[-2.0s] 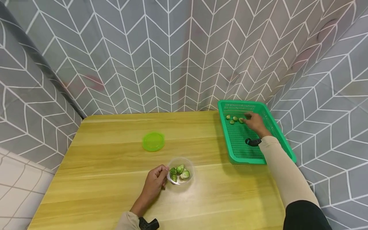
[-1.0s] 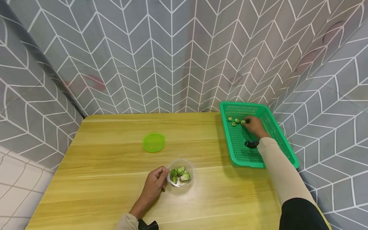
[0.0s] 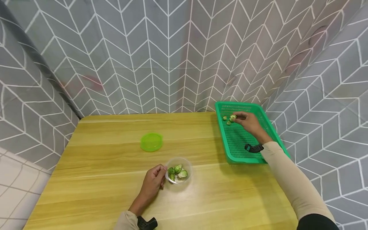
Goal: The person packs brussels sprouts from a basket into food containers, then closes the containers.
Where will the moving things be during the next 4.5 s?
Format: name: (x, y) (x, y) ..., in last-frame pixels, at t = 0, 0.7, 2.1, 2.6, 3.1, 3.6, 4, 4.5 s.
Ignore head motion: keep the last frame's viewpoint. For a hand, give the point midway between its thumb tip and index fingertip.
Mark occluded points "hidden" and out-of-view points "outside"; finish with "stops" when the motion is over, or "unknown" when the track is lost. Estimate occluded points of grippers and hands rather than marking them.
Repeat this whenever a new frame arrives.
pale green brussels sprout: (233, 118) (217, 131) (178, 175) (176, 177) stops
right hand: (233, 117) (215, 131) (176, 178) (174, 181) (175, 180) (193, 158) (218, 134) (245, 118)

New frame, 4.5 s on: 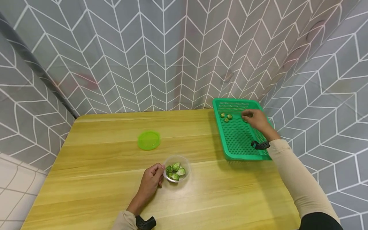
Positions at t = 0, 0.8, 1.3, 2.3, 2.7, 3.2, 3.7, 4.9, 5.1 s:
dark green brussels sprout: hidden hidden hidden (245, 119) (241, 118) (227, 124) (204, 139) (171, 172) (170, 172)
right hand: (243, 115) (247, 118) (245, 120) (244, 119) (239, 118) (226, 124) (202, 141) (167, 174) (166, 175)

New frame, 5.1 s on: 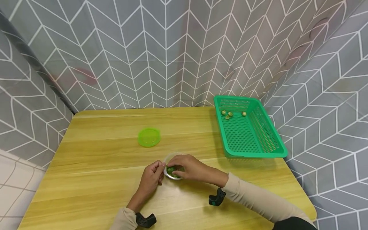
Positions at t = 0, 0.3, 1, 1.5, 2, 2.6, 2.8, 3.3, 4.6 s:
right hand: (167, 172) (167, 172) (187, 156) (208, 133) (225, 115) (231, 112) (232, 112) (232, 113) (233, 110)

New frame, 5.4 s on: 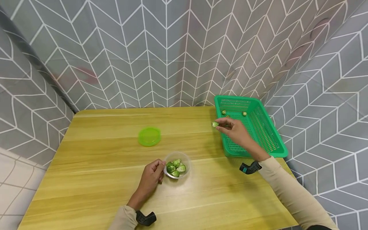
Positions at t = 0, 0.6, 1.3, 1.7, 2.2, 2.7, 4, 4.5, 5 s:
light green brussels sprout: (215, 125) (200, 138) (183, 153) (177, 158) (171, 162) stops
right hand: (216, 126) (200, 141) (181, 155) (175, 160) (170, 164) (172, 162) (223, 116) (229, 113) (228, 115)

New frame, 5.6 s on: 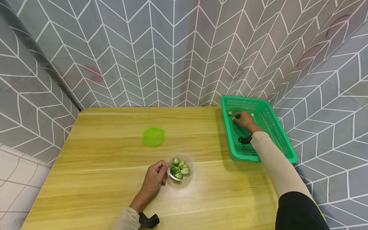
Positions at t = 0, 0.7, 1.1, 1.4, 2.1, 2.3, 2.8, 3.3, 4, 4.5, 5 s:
small brussels sprout: (234, 118) (234, 115) (233, 115) (230, 118) (220, 131) (216, 136) (203, 148) (197, 152) (184, 163) (181, 167) (181, 168)
right hand: (234, 117) (234, 114) (232, 115) (229, 116) (217, 130) (213, 136) (199, 149) (194, 154) (181, 165) (177, 169) (178, 170)

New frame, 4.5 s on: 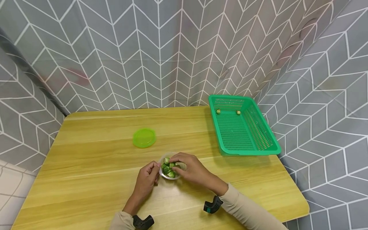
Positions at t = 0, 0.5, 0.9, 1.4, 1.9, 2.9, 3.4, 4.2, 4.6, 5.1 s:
right hand: (169, 168) (169, 169) (170, 167) (196, 133) (219, 108) (219, 111) (219, 112) (219, 112) (220, 109) (220, 109)

